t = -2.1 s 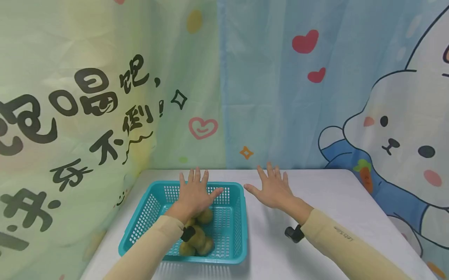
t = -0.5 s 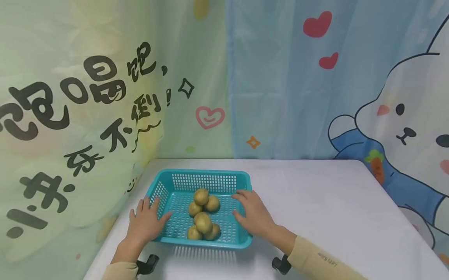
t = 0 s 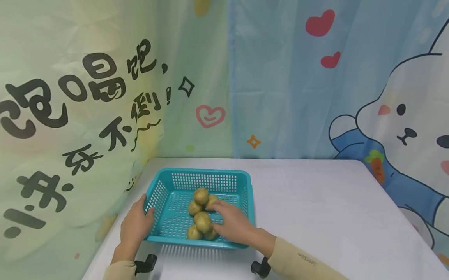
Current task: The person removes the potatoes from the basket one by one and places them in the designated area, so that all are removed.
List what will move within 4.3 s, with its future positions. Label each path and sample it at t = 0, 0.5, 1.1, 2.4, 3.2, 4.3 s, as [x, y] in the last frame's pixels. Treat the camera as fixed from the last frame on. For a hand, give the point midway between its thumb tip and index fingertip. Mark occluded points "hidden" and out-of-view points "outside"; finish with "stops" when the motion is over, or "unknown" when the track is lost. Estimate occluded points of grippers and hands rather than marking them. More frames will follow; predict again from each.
yellow potato: [203, 222] [203, 222] [203, 223] [260, 188] [268, 200] [263, 201]
right hand: [215, 214] [204, 218] [206, 222] [262, 185] [269, 196] [278, 194]

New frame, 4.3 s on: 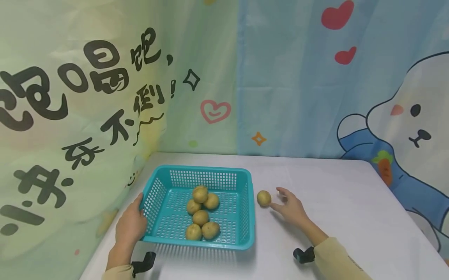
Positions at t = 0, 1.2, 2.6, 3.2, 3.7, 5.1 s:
yellow potato: [201, 194] [201, 194] [201, 194] [199, 196] [202, 190] [250, 180]
right hand: [278, 193] [242, 182] [208, 184] [201, 194] [205, 188] [251, 177]

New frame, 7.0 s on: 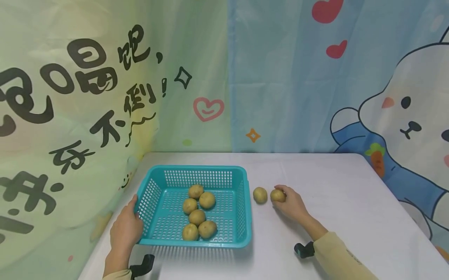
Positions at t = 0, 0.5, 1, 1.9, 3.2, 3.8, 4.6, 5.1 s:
yellow potato: [208, 229] [208, 229] [208, 229] [208, 229] [208, 229] [206, 229] [209, 231] [211, 219]
right hand: [279, 193] [282, 193] [285, 196] [269, 184] [207, 216] [209, 222] [212, 229] [214, 219]

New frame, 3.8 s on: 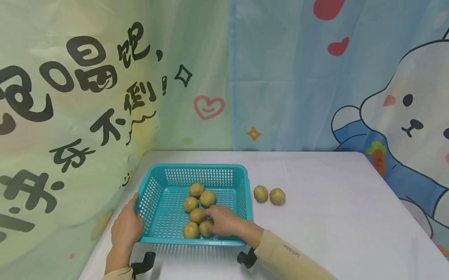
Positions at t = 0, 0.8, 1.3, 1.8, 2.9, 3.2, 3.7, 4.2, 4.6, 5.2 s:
yellow potato: [207, 228] [210, 229] [211, 217] [224, 206] [282, 204] [294, 207] [299, 205] [298, 198] stops
right hand: [210, 221] [213, 227] [215, 217] [226, 202] [284, 202] [295, 204] [300, 202] [299, 194] [299, 194] [307, 192]

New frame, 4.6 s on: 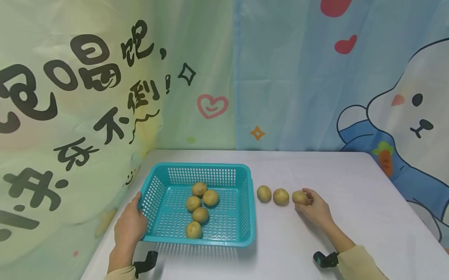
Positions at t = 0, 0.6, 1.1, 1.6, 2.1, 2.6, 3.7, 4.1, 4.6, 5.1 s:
yellow potato: [201, 215] [201, 215] [201, 215] [201, 215] [201, 215] [200, 215] [205, 220] [208, 222] [209, 217] [226, 205]
right hand: [303, 195] [311, 193] [259, 191] [228, 200] [203, 211] [202, 208] [209, 220] [212, 223] [213, 219] [227, 205]

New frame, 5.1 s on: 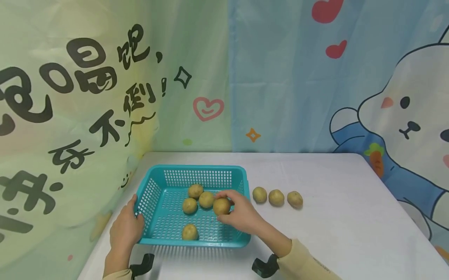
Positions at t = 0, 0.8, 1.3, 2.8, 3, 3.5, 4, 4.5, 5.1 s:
yellow potato: [222, 206] [263, 201] [264, 213] [263, 216] stops
right hand: [223, 206] [264, 199] [266, 209] [264, 212] [267, 212] [271, 205] [246, 199] [212, 207] [189, 227]

